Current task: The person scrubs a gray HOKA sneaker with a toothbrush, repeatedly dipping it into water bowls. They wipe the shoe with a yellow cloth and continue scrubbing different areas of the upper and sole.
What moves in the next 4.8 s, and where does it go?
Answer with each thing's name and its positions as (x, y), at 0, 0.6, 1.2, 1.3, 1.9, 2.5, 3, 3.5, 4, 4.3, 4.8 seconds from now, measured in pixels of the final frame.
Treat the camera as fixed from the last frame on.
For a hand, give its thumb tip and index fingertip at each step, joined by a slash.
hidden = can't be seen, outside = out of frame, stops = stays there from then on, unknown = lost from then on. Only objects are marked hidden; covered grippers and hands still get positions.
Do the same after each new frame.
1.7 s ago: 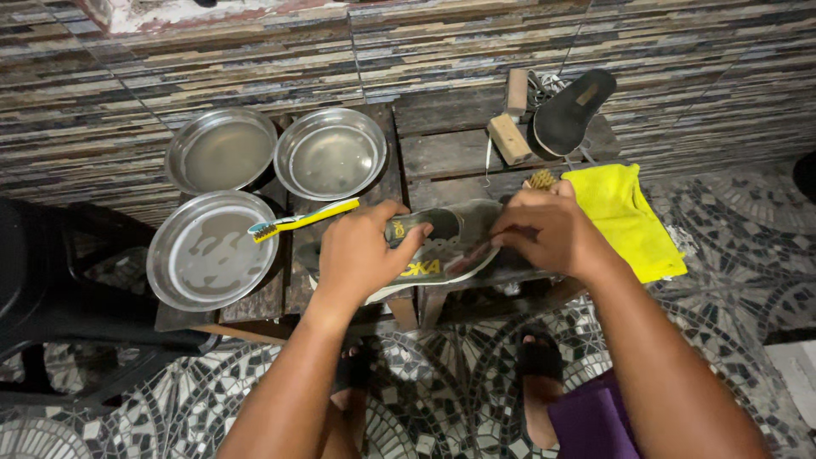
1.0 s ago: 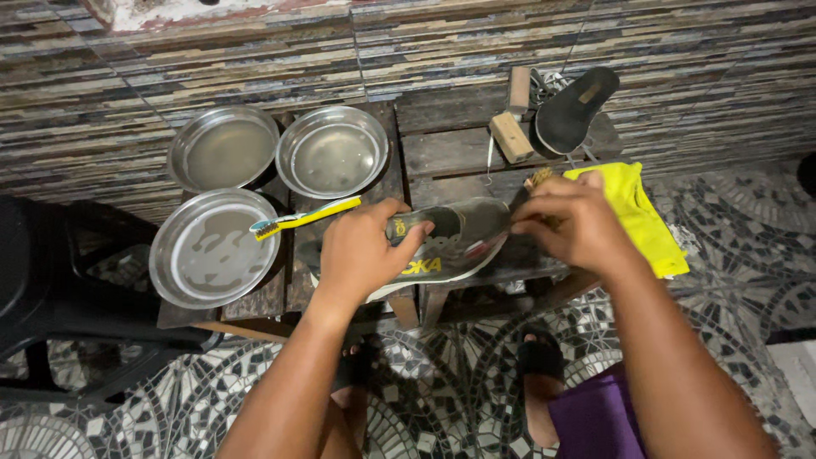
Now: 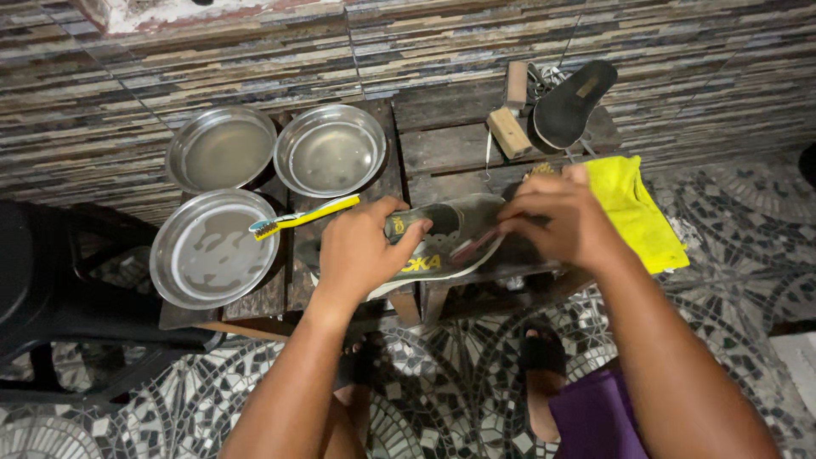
red toothbrush: (495, 235) (489, 230) (477, 252) (487, 235) (484, 242) (505, 218) (492, 234) (501, 216) (482, 222) (481, 227) (515, 197)
right hand: (500, 226)/(506, 225) (496, 227)/(500, 221) (480, 243)/(484, 236) (497, 231)/(499, 225) (494, 237)/(498, 232) (520, 212)/(519, 211) (504, 227)/(502, 224) (513, 210)/(514, 206) (494, 210)/(495, 210) (492, 220)/(492, 217) (530, 189)/(527, 188)

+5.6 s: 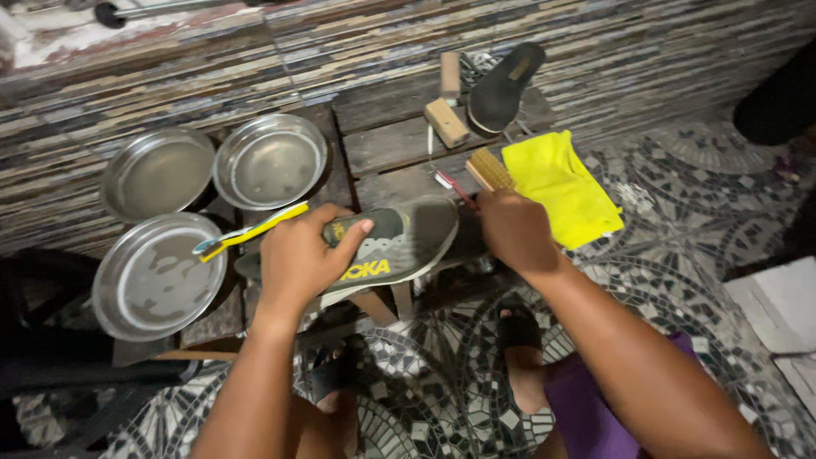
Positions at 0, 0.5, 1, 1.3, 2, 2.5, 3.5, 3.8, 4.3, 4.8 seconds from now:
red toothbrush: (469, 203) (447, 178) stops
yellow cloth: (562, 189) (543, 188) (556, 175) (412, 229) (430, 222) (445, 212) (424, 229) (436, 210) (411, 227) (404, 241)
left hand: (363, 230)/(350, 222) (365, 229)/(347, 221) (360, 208)/(346, 213) stops
right hand: (483, 211)/(490, 211) (535, 172)/(585, 150) (556, 171)/(573, 145) (394, 242)/(389, 238) (421, 240)/(399, 235) (429, 215)/(423, 210) (428, 295)/(396, 267) (429, 233)/(423, 223) (417, 240)/(396, 242) (406, 287)/(380, 269)

